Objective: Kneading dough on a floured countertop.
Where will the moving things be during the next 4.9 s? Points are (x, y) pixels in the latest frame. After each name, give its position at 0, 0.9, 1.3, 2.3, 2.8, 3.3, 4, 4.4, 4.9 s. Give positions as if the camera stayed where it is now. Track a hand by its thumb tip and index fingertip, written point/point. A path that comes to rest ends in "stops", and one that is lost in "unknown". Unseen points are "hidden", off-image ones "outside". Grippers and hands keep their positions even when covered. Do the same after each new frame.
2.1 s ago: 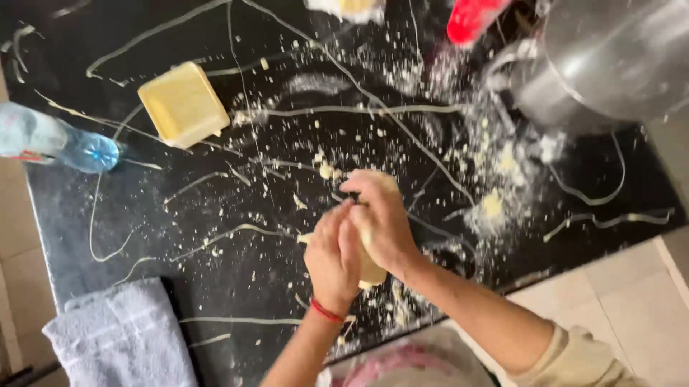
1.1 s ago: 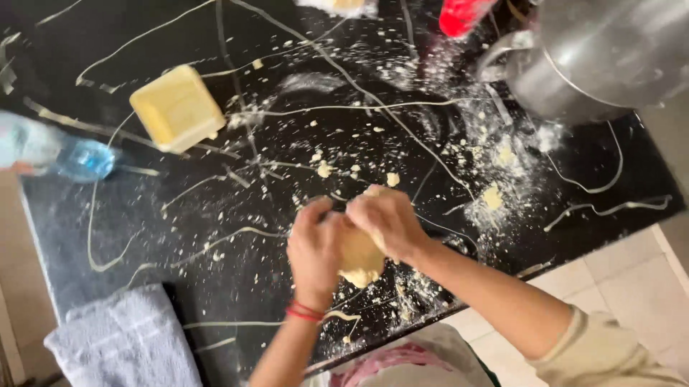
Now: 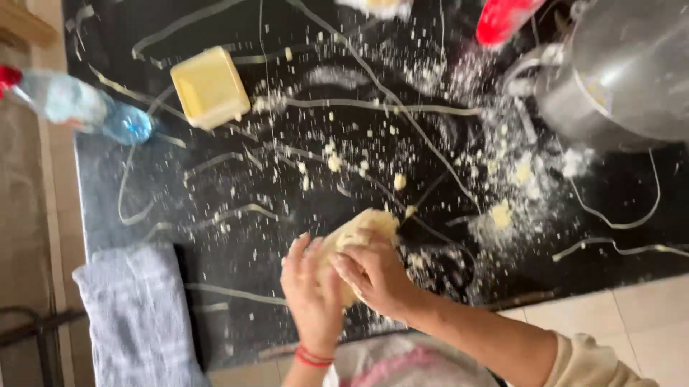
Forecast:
pale yellow dough ball: (350, 253) (359, 177) (363, 245) (352, 253) (498, 225) (482, 239) (541, 242) (457, 209) (378, 233)
left hand: (329, 265)/(318, 241) (353, 168)/(349, 145) (352, 227)/(348, 204) (312, 251)/(312, 227) (442, 220)/(447, 182) (378, 229)/(379, 174) (472, 218)/(507, 209) (374, 251)/(381, 215) (317, 213)/(326, 191)
right hand: (333, 261)/(336, 257) (368, 152)/(366, 153) (365, 223)/(369, 213) (392, 225)/(368, 209) (543, 234)/(538, 223) (454, 271)/(501, 222) (557, 251)/(571, 237) (458, 222)/(489, 193) (369, 266)/(388, 228)

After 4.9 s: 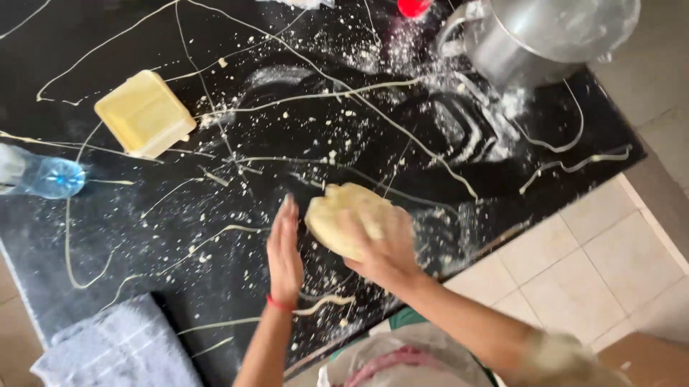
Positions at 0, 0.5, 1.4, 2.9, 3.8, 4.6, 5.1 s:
pale yellow dough ball: (349, 221) (345, 243) (333, 265) (395, 194) (332, 202) (332, 211) (350, 237)
left hand: (284, 220)/(286, 197) (333, 239)/(328, 216) (328, 275)/(316, 250) (288, 176)/(264, 139) (268, 169)/(282, 157) (295, 156)/(299, 159) (338, 228)/(319, 204)
right hand: (349, 257)/(357, 212) (339, 239)/(331, 211) (341, 245)/(338, 231) (390, 226)/(410, 170) (308, 242)/(316, 218) (308, 154)/(308, 161) (338, 205)/(341, 216)

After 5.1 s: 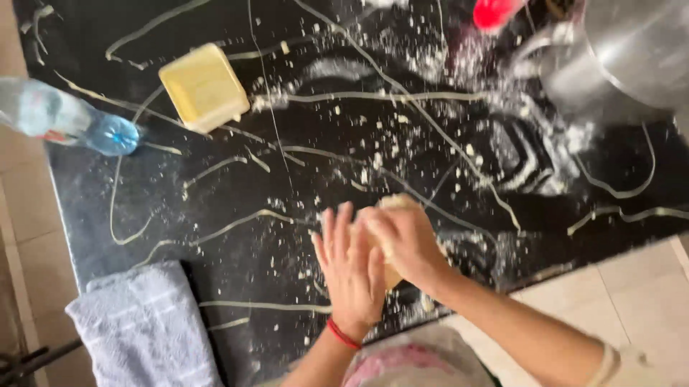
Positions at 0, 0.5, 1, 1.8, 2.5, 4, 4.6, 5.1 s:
pale yellow dough ball: (379, 253) (368, 235) (351, 243) (350, 210) (384, 215) (350, 157) (383, 237) (385, 158)
left hand: (368, 240)/(353, 209) (351, 202)/(345, 198) (316, 210)/(298, 181) (300, 167)/(298, 167) (404, 218)/(399, 193) (308, 130)/(309, 134) (382, 249)/(365, 213) (365, 118)/(352, 97)
right hand: (372, 215)/(373, 226) (367, 201)/(362, 194) (346, 245)/(358, 228) (301, 168)/(307, 167) (414, 192)/(398, 176) (324, 111)/(327, 111) (396, 224)/(390, 196) (385, 102)/(382, 93)

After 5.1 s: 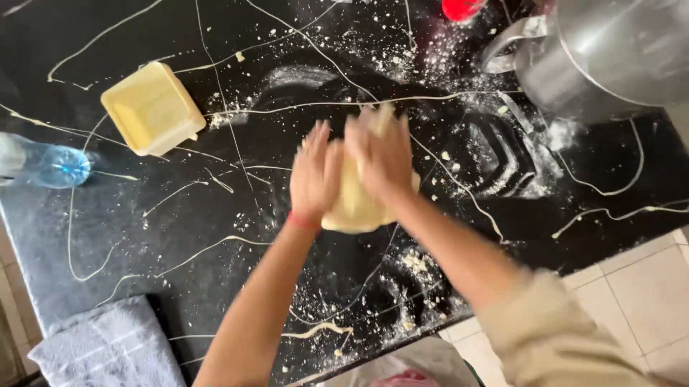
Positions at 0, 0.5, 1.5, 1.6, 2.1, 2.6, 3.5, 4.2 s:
pale yellow dough ball: (361, 188) (359, 278) (330, 224) (325, 212) (358, 318) (318, 212) (341, 253) (327, 230)
left hand: (336, 150)/(323, 128) (330, 296)/(307, 262) (281, 179)/(277, 167) (276, 162)/(275, 153) (355, 351)/(343, 307) (274, 175)/(267, 160) (320, 235)/(318, 226) (268, 219)/(277, 204)
right hand: (355, 132)/(353, 121) (408, 230)/(370, 225) (285, 161)/(281, 142) (280, 144)/(282, 126) (367, 352)/(345, 327) (280, 152)/(295, 132) (338, 205)/(331, 187) (367, 211)/(335, 193)

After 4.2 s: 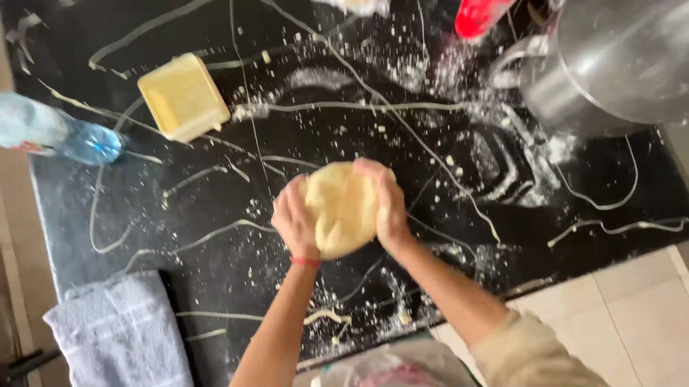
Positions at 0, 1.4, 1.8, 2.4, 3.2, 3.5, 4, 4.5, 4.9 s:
pale yellow dough ball: (342, 207) (284, 253) (288, 257) (277, 256) (308, 191) (318, 268) (318, 262) (301, 245) (314, 270)
left hand: (293, 194)/(302, 184) (267, 251)/(268, 242) (270, 266)/(255, 245) (249, 244)/(255, 241) (286, 164)/(277, 150) (334, 314)/(326, 284) (318, 247)/(305, 230) (300, 255)/(293, 240) (269, 282)/(273, 261)
right hand: (379, 188)/(352, 175) (264, 224)/(268, 228) (270, 269)/(262, 251) (271, 254)/(263, 239) (289, 149)/(291, 136) (337, 300)/(321, 283) (321, 235)/(311, 217) (306, 241)/(304, 202) (352, 236)/(336, 228)

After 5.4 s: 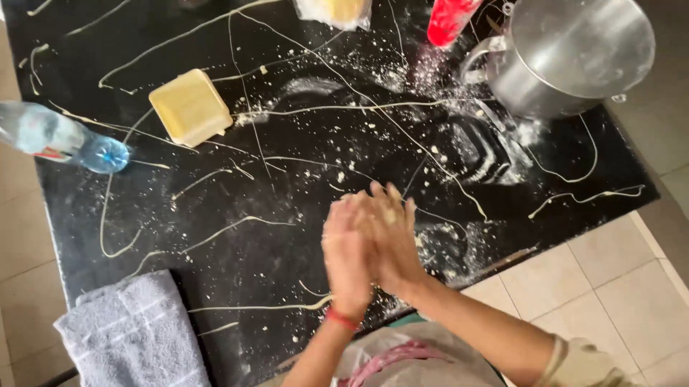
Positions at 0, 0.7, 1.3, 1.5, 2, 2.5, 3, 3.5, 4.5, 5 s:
pale yellow dough ball: (368, 239) (358, 155) (335, 249) (327, 235) (344, 240) (359, 174) (356, 240) (328, 170) (320, 212) (303, 191)
left hand: (347, 233)/(350, 207) (342, 106)/(338, 105) (315, 272)/(306, 255) (286, 225)/(278, 206) (344, 270)/(328, 243) (359, 130)/(347, 116) (355, 269)/(342, 238) (302, 137)/(288, 127) (295, 215)/(293, 194) (282, 189)/(271, 172)
right hand: (353, 249)/(356, 211) (349, 106)/(361, 89) (326, 279)/(316, 263) (286, 220)/(281, 207) (335, 270)/(326, 241) (367, 132)/(367, 128) (371, 263)/(361, 250) (307, 112)/(312, 108) (329, 204)/(323, 187) (299, 176)/(296, 157)

